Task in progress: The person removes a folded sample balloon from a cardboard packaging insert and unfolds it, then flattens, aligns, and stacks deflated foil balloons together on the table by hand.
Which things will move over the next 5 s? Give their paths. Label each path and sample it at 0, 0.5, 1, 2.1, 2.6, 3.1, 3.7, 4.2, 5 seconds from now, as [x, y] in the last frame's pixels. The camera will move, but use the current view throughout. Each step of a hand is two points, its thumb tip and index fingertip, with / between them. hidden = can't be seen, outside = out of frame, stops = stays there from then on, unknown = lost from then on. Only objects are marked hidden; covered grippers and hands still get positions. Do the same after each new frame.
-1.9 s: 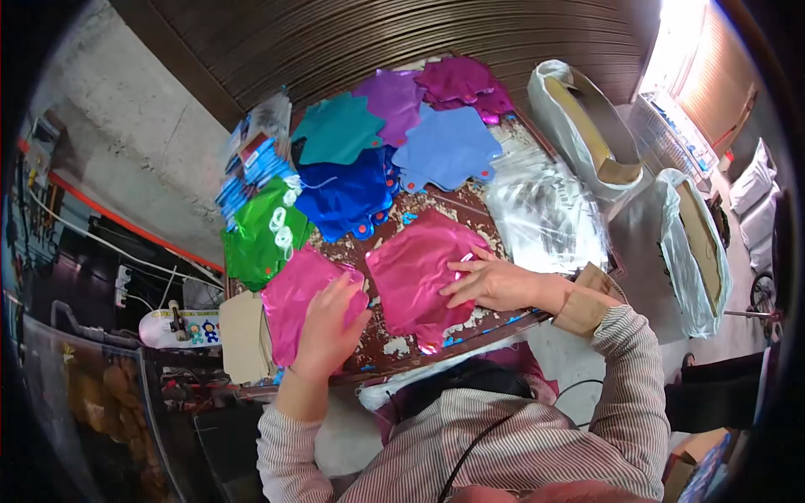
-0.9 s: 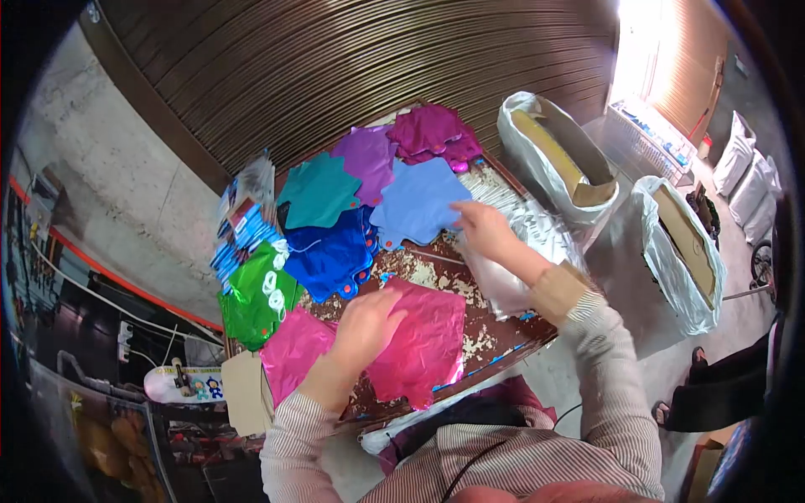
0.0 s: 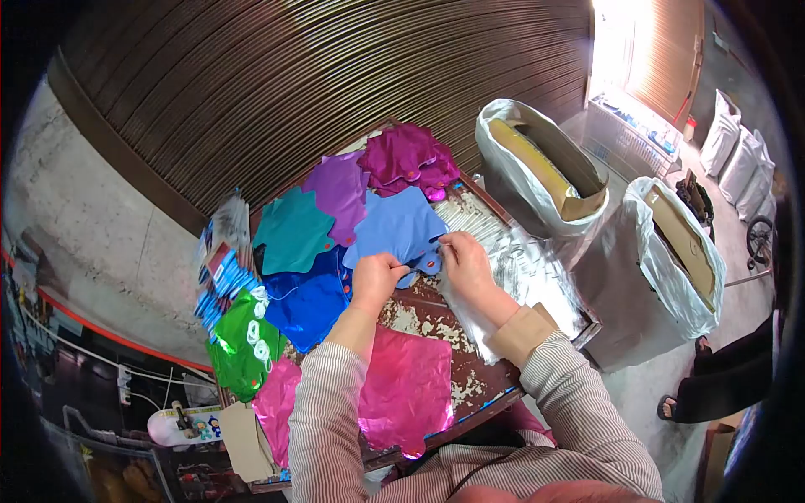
light blue foil balloon: [399, 226] [394, 233] [367, 197] [394, 381] [394, 386] [392, 387] [389, 385] [397, 376] [396, 378]
left hand: [405, 268]/[394, 274] [399, 266]/[391, 268] [348, 211]/[339, 206] [374, 433]/[385, 424] [379, 438]/[386, 431] [383, 441]/[390, 432] [385, 443]/[392, 432] [399, 435]/[402, 423] [336, 321]/[328, 316]
right hand: [448, 249]/[443, 244] [433, 267]/[430, 260] [420, 290]/[416, 274] [422, 291]/[414, 274] [422, 289]/[414, 273] [422, 290]/[414, 272] [411, 360]/[417, 339] [421, 335]/[426, 328] [407, 328]/[408, 312]

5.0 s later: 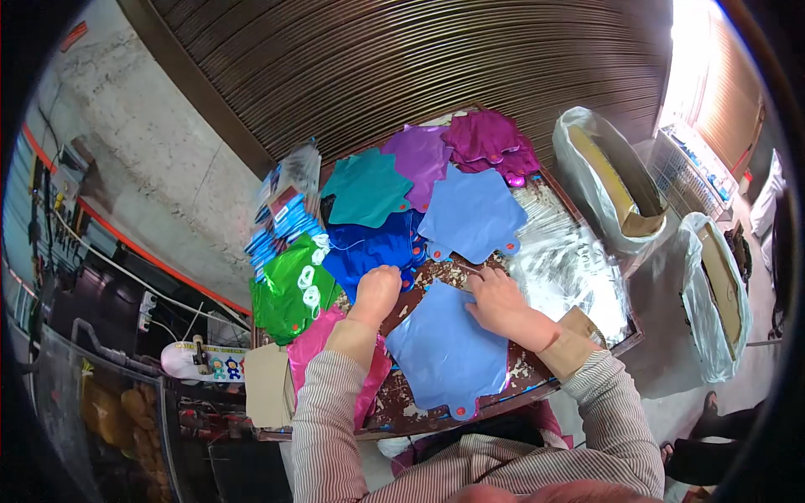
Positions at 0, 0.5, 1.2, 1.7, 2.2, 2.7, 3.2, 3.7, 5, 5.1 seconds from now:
dark blue foil balloon: [371, 251] [364, 254] [237, 185] [333, 274] [437, 351] [448, 347] [433, 348] [385, 368] [310, 335] [310, 335]
left hand: [399, 280]/[391, 274] [389, 268]/[380, 277] [216, 198]/[221, 206] [392, 342]/[396, 323] [468, 389]/[477, 380] [473, 389]/[482, 379] [487, 408]/[480, 400] [294, 326]/[290, 313] [287, 319]/[287, 319] [284, 317]/[285, 316]
right hand: [473, 298]/[477, 282] [433, 286]/[427, 273] [411, 274]/[409, 270] [416, 233]/[402, 263] [481, 296]/[475, 288] [492, 306]/[487, 295] [687, 172]/[650, 125] [418, 308]/[413, 302] [312, 302]/[311, 289] [308, 304]/[306, 290]

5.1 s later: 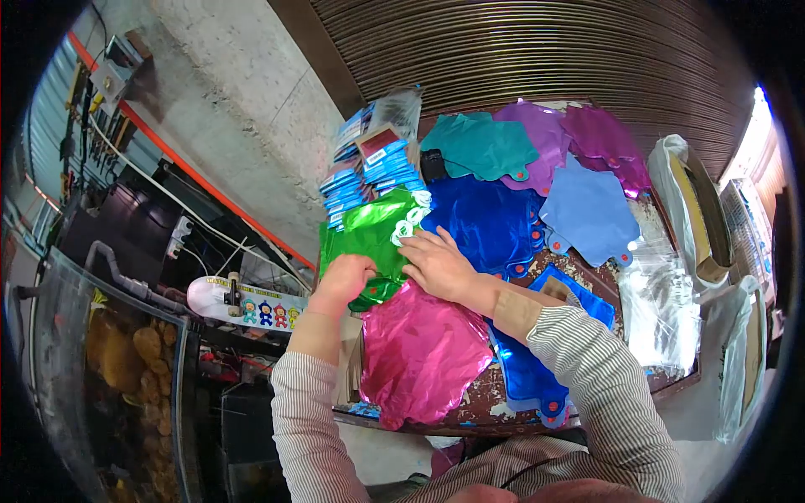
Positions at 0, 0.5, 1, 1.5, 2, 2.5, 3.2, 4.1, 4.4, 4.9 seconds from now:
green foil balloon: [371, 244] [375, 237] [372, 218] [407, 120] [493, 295] [545, 361] [553, 341] [542, 346] stops
left hand: [370, 278]/[369, 277] [371, 261]/[370, 254] [402, 266]/[395, 246] [402, 253]/[392, 232] [424, 262]/[455, 242] [525, 332]/[525, 321] [527, 306]/[521, 277] [621, 178]/[618, 164] [609, 173]/[603, 162] [610, 162]/[602, 158]
right hand: [409, 269]/[408, 252] [388, 265]/[396, 257] [394, 210]/[398, 220] [418, 98]/[408, 105] [524, 370]/[518, 361] [607, 365]/[619, 341] [615, 351]/[627, 327] [652, 189]/[651, 181] [646, 180]/[645, 172] [642, 177]/[641, 169]

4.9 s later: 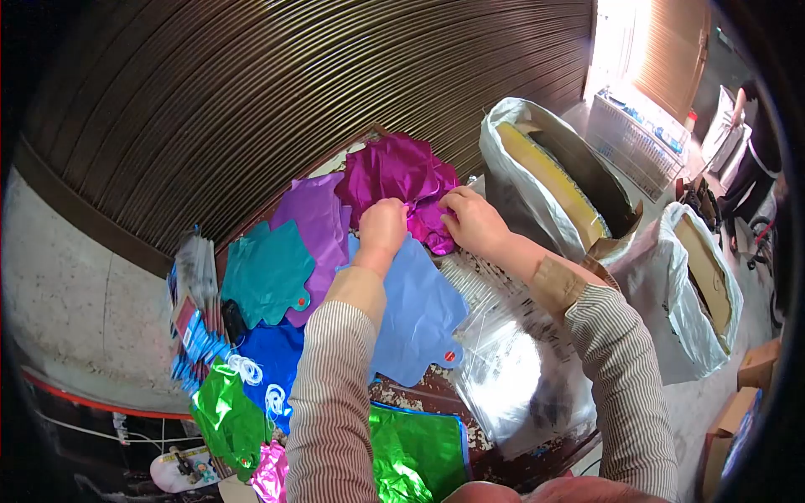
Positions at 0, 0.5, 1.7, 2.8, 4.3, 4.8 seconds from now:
magenta foil balloon: [395, 176] [395, 175] [222, 109] [394, 456] [402, 453] [402, 453]
left hand: [406, 213]/[394, 214] [412, 217]/[404, 221] [150, 114]/[148, 117] outside [339, 254]/[313, 256] [340, 256]/[315, 257]
right hand: [450, 219]/[445, 207] [440, 219]/[434, 207] [421, 225]/[426, 211] [411, 450]/[408, 422] [378, 294]/[372, 278] [352, 282]/[352, 271]

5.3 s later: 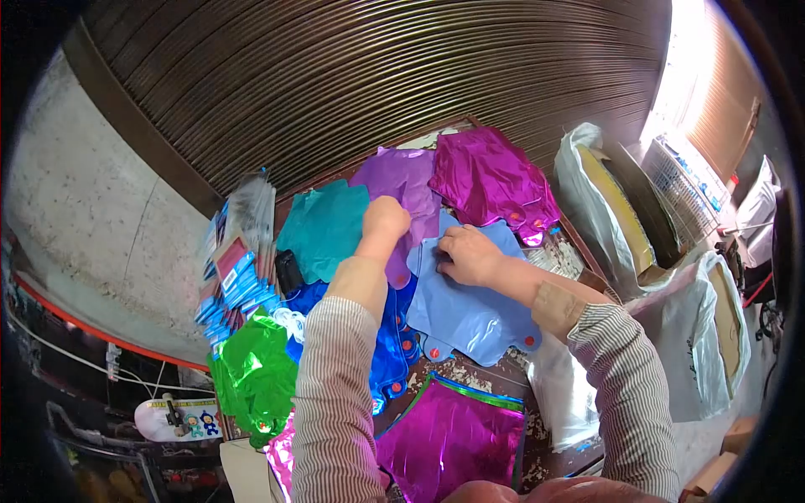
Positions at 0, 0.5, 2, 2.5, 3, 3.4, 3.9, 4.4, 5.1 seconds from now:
lilac foil balloon: [400, 201] [409, 218] [423, 411] [452, 440] stops
teal foil balloon: [323, 229] [323, 229] [323, 229] [323, 229] [323, 229] [325, 224] [324, 226] [364, 287] [467, 416]
left hand: [402, 211]/[389, 215] [408, 216]/[403, 226] [455, 501]/[469, 485] [434, 453]/[429, 437] [353, 264]/[344, 253] [340, 254]/[333, 254] [336, 252]/[328, 255] [369, 351]/[374, 337] [425, 487]/[417, 483]
right hand: [442, 264]/[444, 254] [429, 229]/[434, 221] [475, 417]/[468, 404] [482, 443]/[490, 403] [479, 380]/[471, 340] [409, 289]/[404, 273] [355, 246]/[364, 258] [403, 262]/[403, 270] [493, 440]/[493, 447]

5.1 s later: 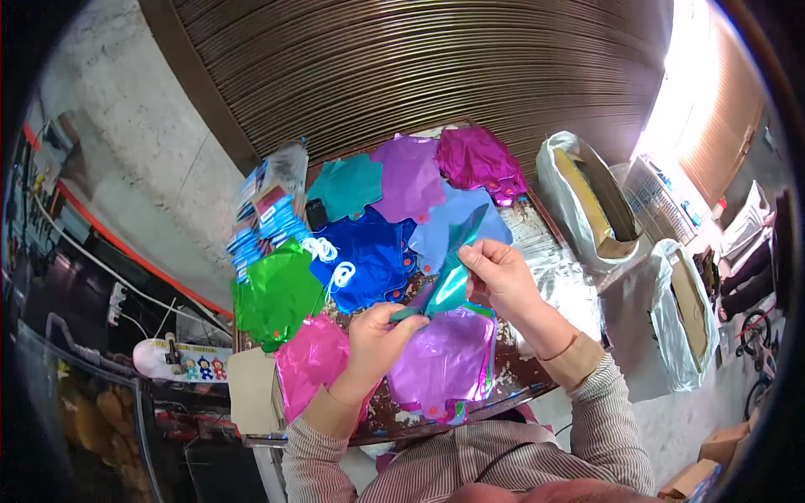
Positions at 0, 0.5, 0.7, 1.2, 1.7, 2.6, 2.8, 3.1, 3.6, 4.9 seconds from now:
teal foil balloon: [449, 274] [464, 310] [451, 330] [444, 365] [444, 357] [445, 342] stops
left hand: [420, 322]/[414, 319] [419, 352]/[413, 344] [428, 412]/[436, 406] [438, 425]/[430, 409] [426, 403]/[393, 379] [428, 391]/[404, 370] [423, 388]/[400, 367] [429, 354]/[400, 319] [430, 333]/[396, 302] [434, 326]/[404, 298]
right hand: [464, 255]/[465, 266] [491, 285]/[490, 281] [518, 325]/[523, 303] [493, 368]/[494, 354] [494, 373]/[510, 344] [493, 358]/[506, 331] [495, 354]/[506, 328] [481, 315]/[486, 293] [446, 308]/[452, 277] [444, 314]/[448, 270]

